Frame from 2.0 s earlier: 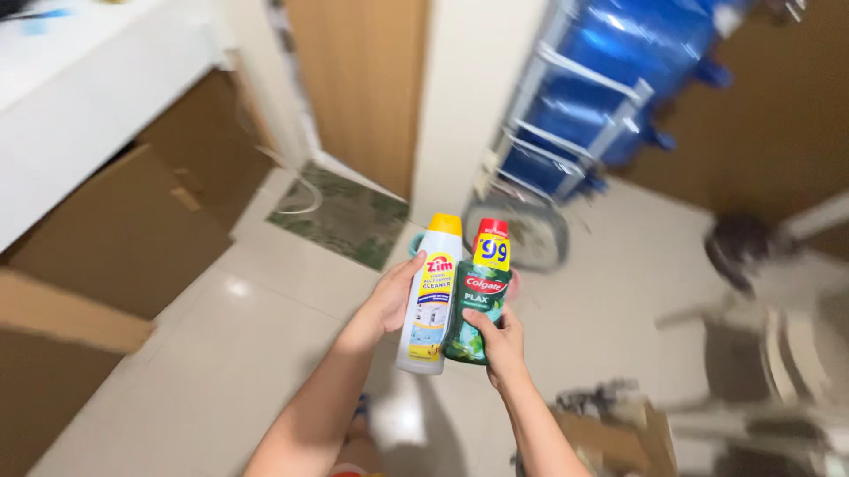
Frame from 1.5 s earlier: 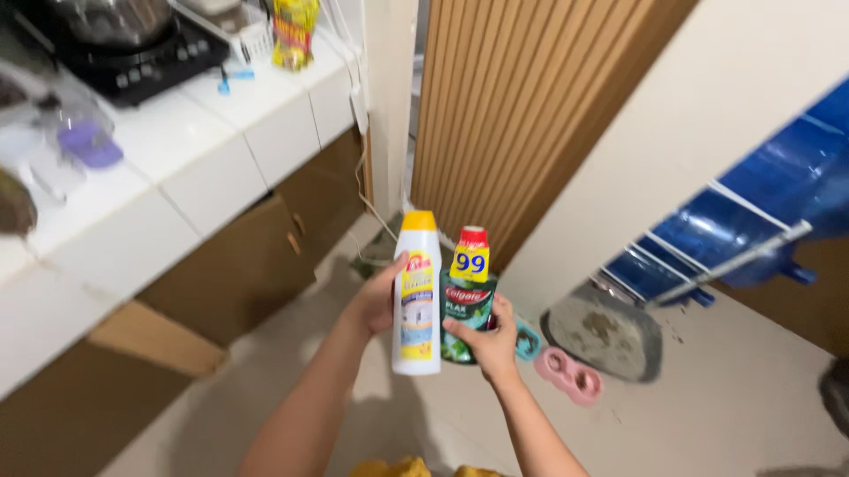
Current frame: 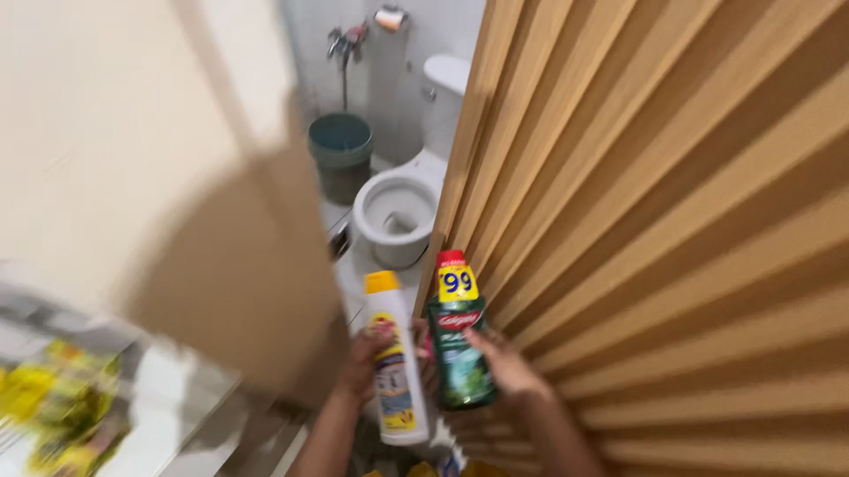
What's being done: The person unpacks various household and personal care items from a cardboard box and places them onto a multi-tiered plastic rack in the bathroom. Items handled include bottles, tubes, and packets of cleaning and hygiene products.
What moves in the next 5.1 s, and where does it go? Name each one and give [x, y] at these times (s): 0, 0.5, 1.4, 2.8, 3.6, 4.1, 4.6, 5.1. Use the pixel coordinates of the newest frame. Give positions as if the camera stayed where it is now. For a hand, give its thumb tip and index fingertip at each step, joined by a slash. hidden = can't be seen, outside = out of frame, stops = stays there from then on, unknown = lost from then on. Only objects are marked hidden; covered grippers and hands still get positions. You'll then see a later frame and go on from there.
white Zim cleaner bottle with yellow cap: [394, 360] [443, 174] [580, 192] [531, 244] [586, 306] [571, 307] hidden hidden
green Colgate Plax mouthwash bottle: [459, 334] [487, 250] [543, 143] [512, 272] [541, 308] [544, 313] [574, 306] [570, 313]
wood-look accordion door: [650, 225] [694, 162] outside stops
left hand: [395, 335]/[411, 324] [444, 152]/[462, 150] [575, 188]/[582, 204] [554, 246]/[547, 253] [588, 300]/[597, 303] [566, 300]/[580, 301] [584, 299]/[598, 303] [572, 305]/[582, 307]
right hand: [464, 329]/[452, 320] [485, 254]/[506, 221] [536, 135]/[559, 144] [508, 282]/[516, 298] [530, 317]/[544, 322] [536, 321]/[550, 330] [564, 307]/[587, 316] [560, 323]/[583, 330]

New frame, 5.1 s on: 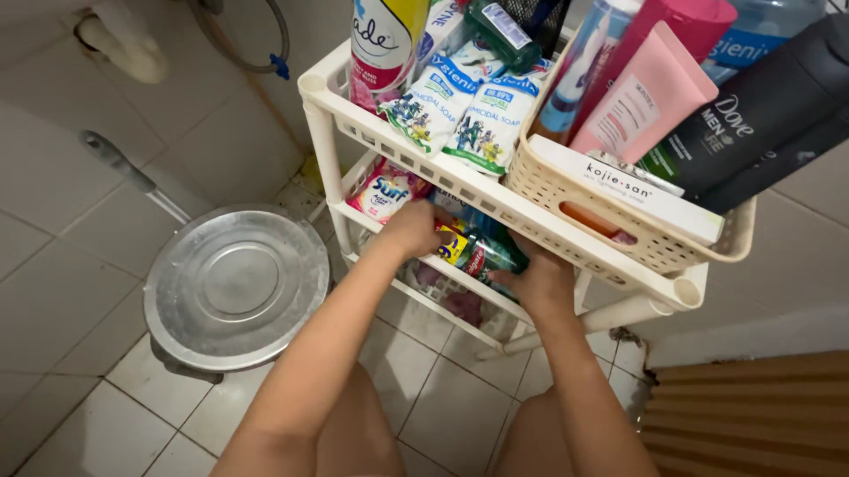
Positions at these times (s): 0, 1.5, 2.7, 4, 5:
left hand: [448, 243]/[449, 224] [491, 242]/[481, 214] unknown
right hand: [496, 277]/[520, 234] [491, 252]/[519, 222] unknown

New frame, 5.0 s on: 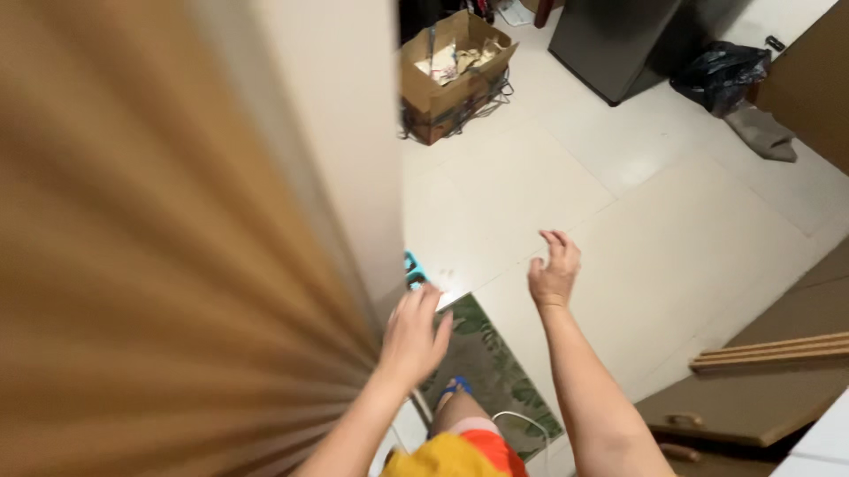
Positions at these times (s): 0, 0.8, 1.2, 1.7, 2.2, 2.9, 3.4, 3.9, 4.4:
crumpled beige paper bag with blue print: [470, 61] [470, 61] [470, 61] [470, 61] [458, 55] [442, 44] [451, 56] stops
left hand: [446, 316]/[442, 291] [526, 37]/[521, 25] [520, 5]/outside [475, 19]/[466, 13] [461, 65]/[448, 65] [440, 45]/[437, 46] [453, 57]/[441, 62] [484, 42]/[475, 55] [481, 61]/[471, 62]
right hand: [540, 258]/[541, 231] [576, 35]/[580, 7] outside outside [493, 45]/[476, 41] [460, 50]/[452, 26] [472, 57]/[460, 40] [480, 53]/[476, 56] [490, 62]/[483, 55]

